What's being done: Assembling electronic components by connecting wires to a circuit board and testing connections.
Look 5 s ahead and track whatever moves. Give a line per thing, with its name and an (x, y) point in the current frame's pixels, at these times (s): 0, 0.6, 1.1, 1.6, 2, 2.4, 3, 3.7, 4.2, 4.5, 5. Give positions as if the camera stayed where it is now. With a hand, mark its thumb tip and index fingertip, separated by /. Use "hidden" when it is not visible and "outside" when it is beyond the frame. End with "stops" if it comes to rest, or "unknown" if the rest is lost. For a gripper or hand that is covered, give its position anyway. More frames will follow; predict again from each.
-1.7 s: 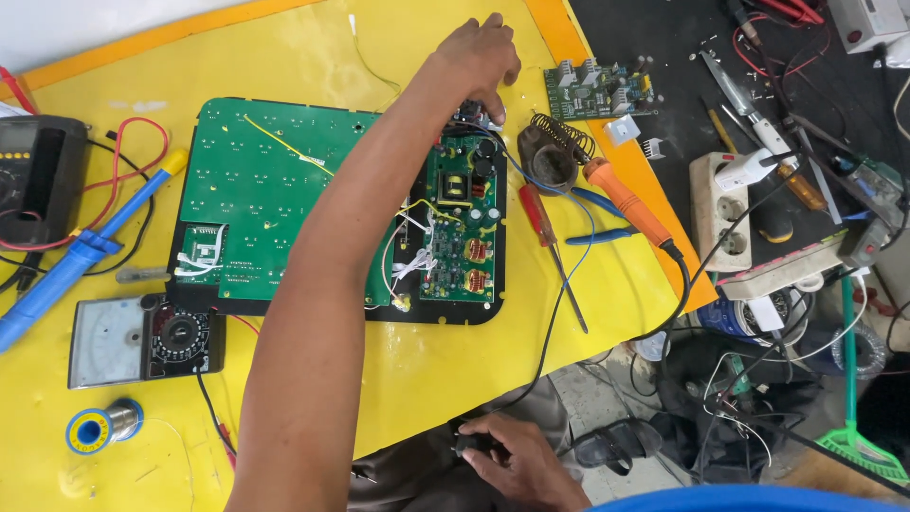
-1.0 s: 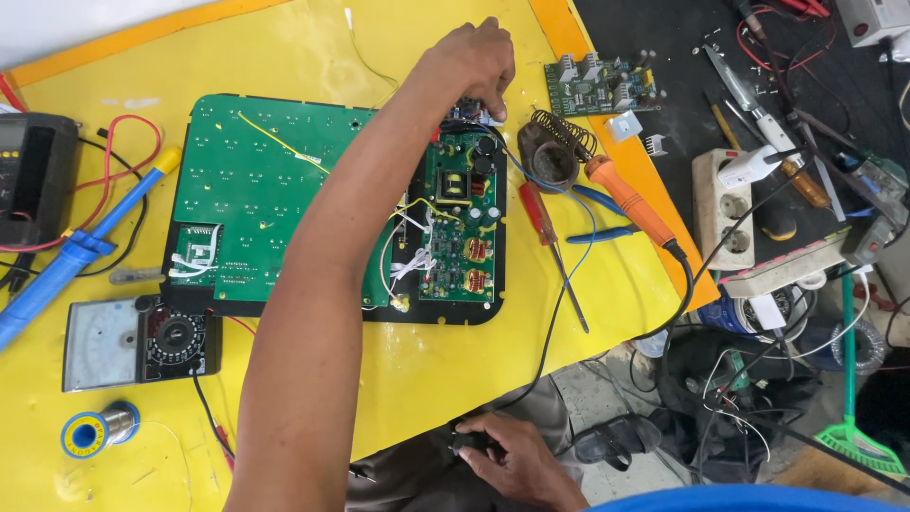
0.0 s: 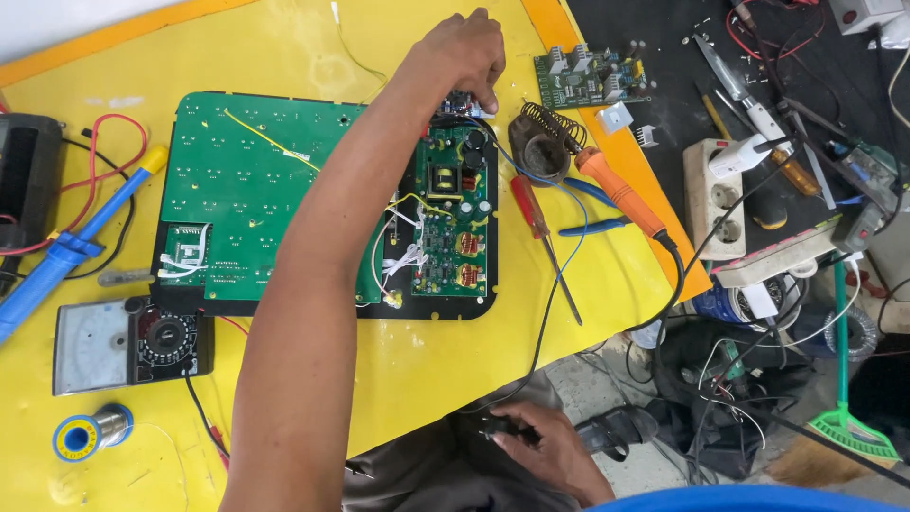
black power plug with cord: (499, 425) (492, 428) (594, 423) (748, 237) stops
left hand: (493, 118)/(479, 90) (493, 117)/(479, 90) (505, 91)/(490, 55) (471, 467)/(481, 416) (395, 446)/(402, 425) (390, 432)/(398, 417) stops
right hand: (499, 434)/(493, 412) (489, 437)/(484, 415) (594, 427)/(587, 405) (750, 241)/(765, 225) (741, 230)/(754, 216) (742, 232)/(751, 221) (736, 237)/(751, 222) stops

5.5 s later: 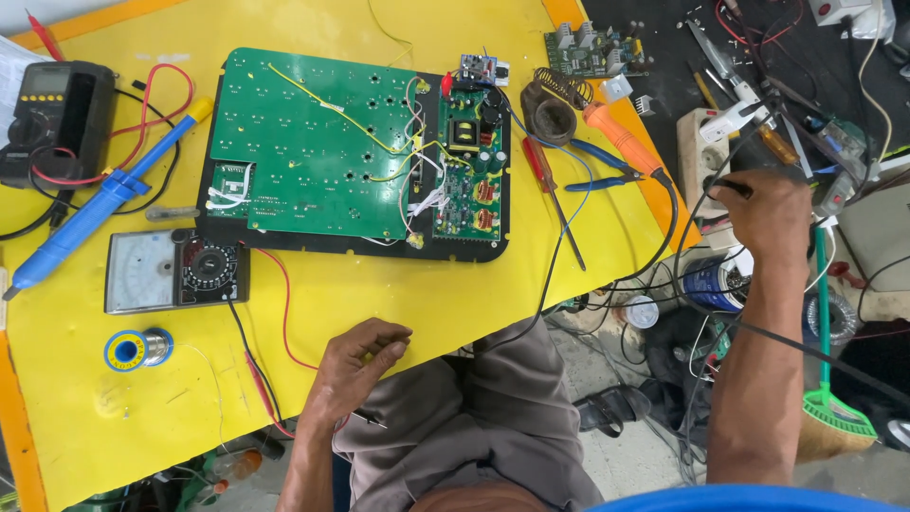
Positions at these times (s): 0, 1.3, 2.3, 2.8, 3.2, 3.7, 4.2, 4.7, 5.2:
black power plug with cord: (724, 186) (755, 219) hidden hidden hidden hidden hidden hidden hidden
left hand: (402, 346)/(410, 338) (486, 165)/(477, 148) (501, 85)/(492, 62) stops
right hand: (713, 189)/(725, 176) (753, 230)/(760, 232) (369, 264)/(374, 253) (372, 268)/(377, 258) stops

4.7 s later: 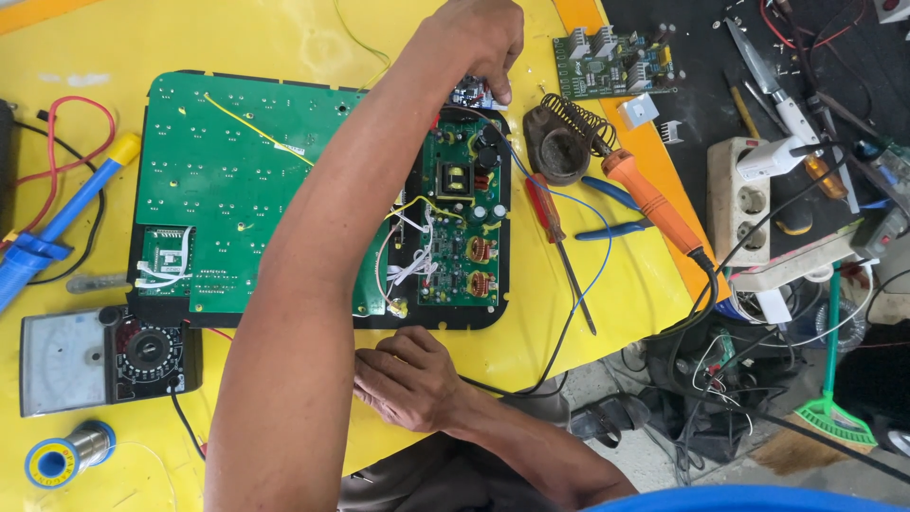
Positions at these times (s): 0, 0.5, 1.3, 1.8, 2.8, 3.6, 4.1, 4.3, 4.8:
green circuit board assembly on black panel: (326, 202) (326, 202) (326, 202) (333, 208) (345, 201) (380, 244) (375, 248) stops
black power plug with cord: hidden hidden (340, 381) (342, 383) (396, 361) (365, 377) (350, 391) stops
left hand: (508, 107)/(496, 79) (507, 106)/(492, 75) (394, 129)/(379, 113) (253, 360)/(248, 348) (262, 356)/(247, 344) (318, 428)/(312, 410) (317, 424)/(307, 411) stops
right hand: (343, 376)/(352, 367) (343, 376)/(353, 367) (330, 391)/(329, 369) (341, 393)/(327, 370) (371, 351)/(365, 319) (364, 411)/(338, 389) (361, 417)/(324, 405) stops

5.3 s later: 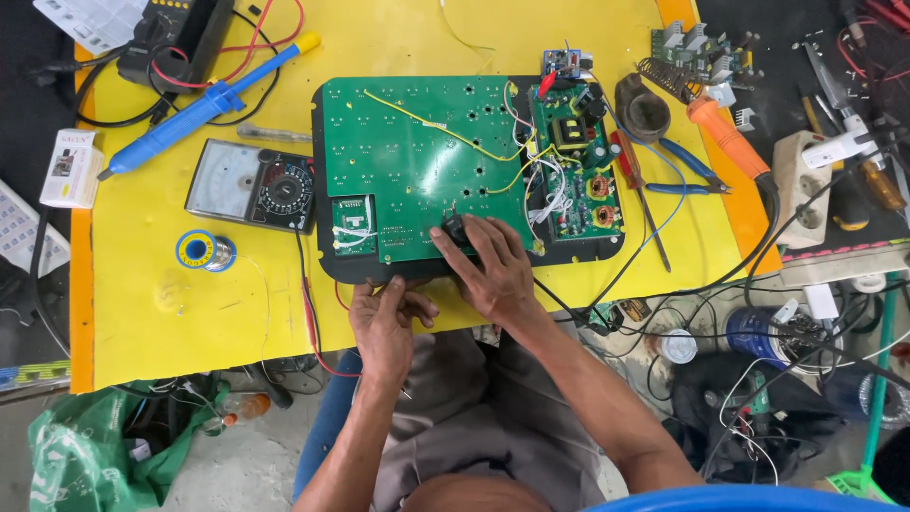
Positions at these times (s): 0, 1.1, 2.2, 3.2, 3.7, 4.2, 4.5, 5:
black power plug with cord: (454, 226) (461, 233) (458, 228) (561, 283) (600, 284) (618, 299) (635, 292) (637, 284)
left hand: (399, 284)/(393, 273) (399, 286)/(392, 277) (400, 296)/(389, 278) (339, 248)/(356, 217) (337, 245)/(358, 214) (334, 246)/(354, 213) (336, 249)/(356, 215) (352, 264)/(363, 231)
right hand: (453, 255)/(431, 234) (468, 258)/(438, 238) (465, 253)/(435, 237) (553, 287)/(550, 274) (587, 272)/(602, 253) (621, 281)/(642, 263) (631, 272)/(648, 258) (633, 270)/(642, 256)

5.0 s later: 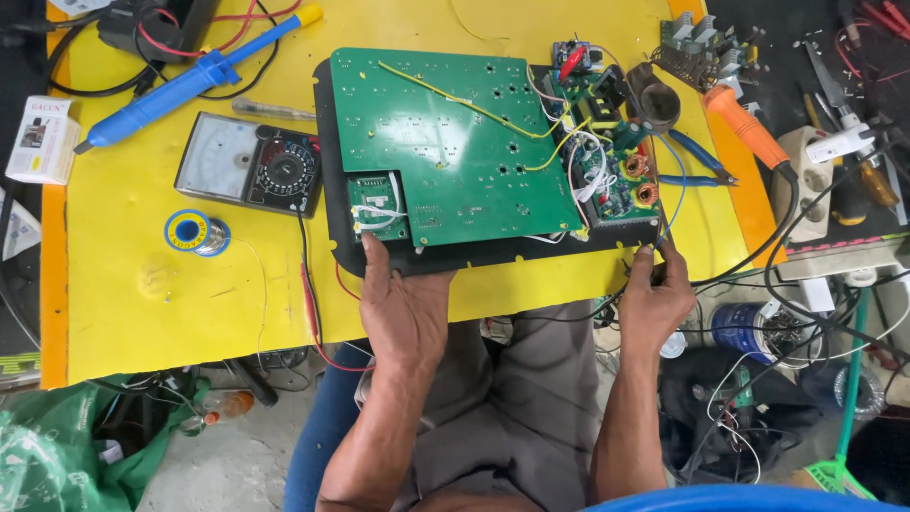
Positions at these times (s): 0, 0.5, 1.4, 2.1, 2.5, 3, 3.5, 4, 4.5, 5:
black power plug with cord: (654, 270) (657, 272) (656, 272) (659, 271) (637, 291) (559, 242) (563, 249) (564, 252) (562, 247) (559, 246)
left hand: (370, 241)/(381, 207) (382, 257)/(388, 222) (393, 268)/(380, 231) (402, 280)/(395, 241) (394, 273)/(394, 231) (394, 268)/(402, 221) (402, 280)/(392, 234) (409, 290)/(404, 244) stops
right hand: (650, 256)/(659, 242) (653, 255)/(658, 242) (654, 251)/(659, 237) (659, 253)/(663, 238) (624, 268)/(650, 252) (502, 269)/(520, 222) (524, 267)/(525, 232) (529, 274)/(527, 236) (520, 265)/(524, 233) (517, 264)/(523, 231)

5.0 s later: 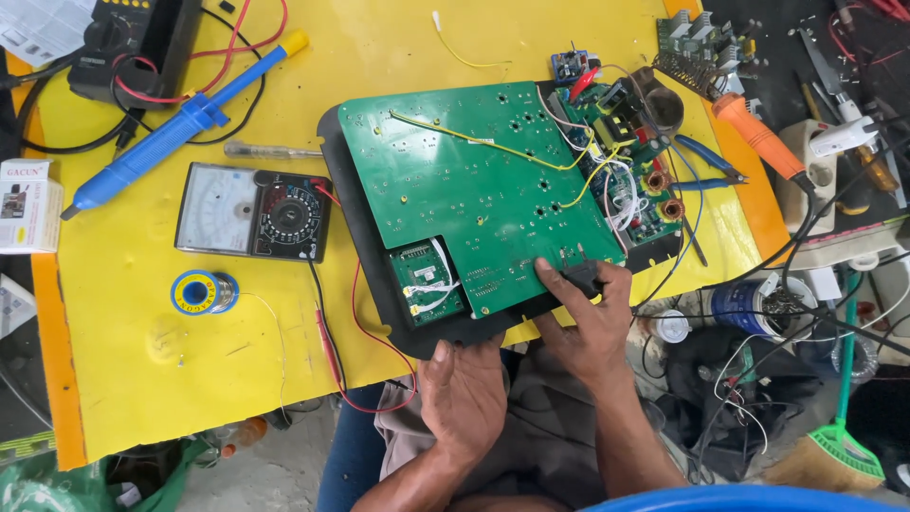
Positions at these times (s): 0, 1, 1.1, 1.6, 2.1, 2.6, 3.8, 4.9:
green circuit board assembly on black panel: (500, 198) (501, 201) (498, 204) (485, 204) (469, 205) (446, 204) (441, 200) (455, 179)
black power plug with cord: (582, 277) (548, 281) (539, 284) (565, 306) (711, 219) (710, 225) hidden hidden
left hand: (442, 346)/(426, 292) (384, 337)/(408, 291) (376, 335)/(399, 293) (337, 312)/(361, 280) (308, 296)/(323, 253) (270, 278)/(287, 244) (266, 273)/(284, 240) (242, 252)/(269, 209)
right hand: (538, 296)/(545, 267) (522, 302)/(518, 275) (517, 303)/(511, 277) (528, 329)/(534, 302) (676, 232)/(683, 206) (682, 233)/(681, 213) (587, 105)/(595, 81) (590, 84)/(594, 60)

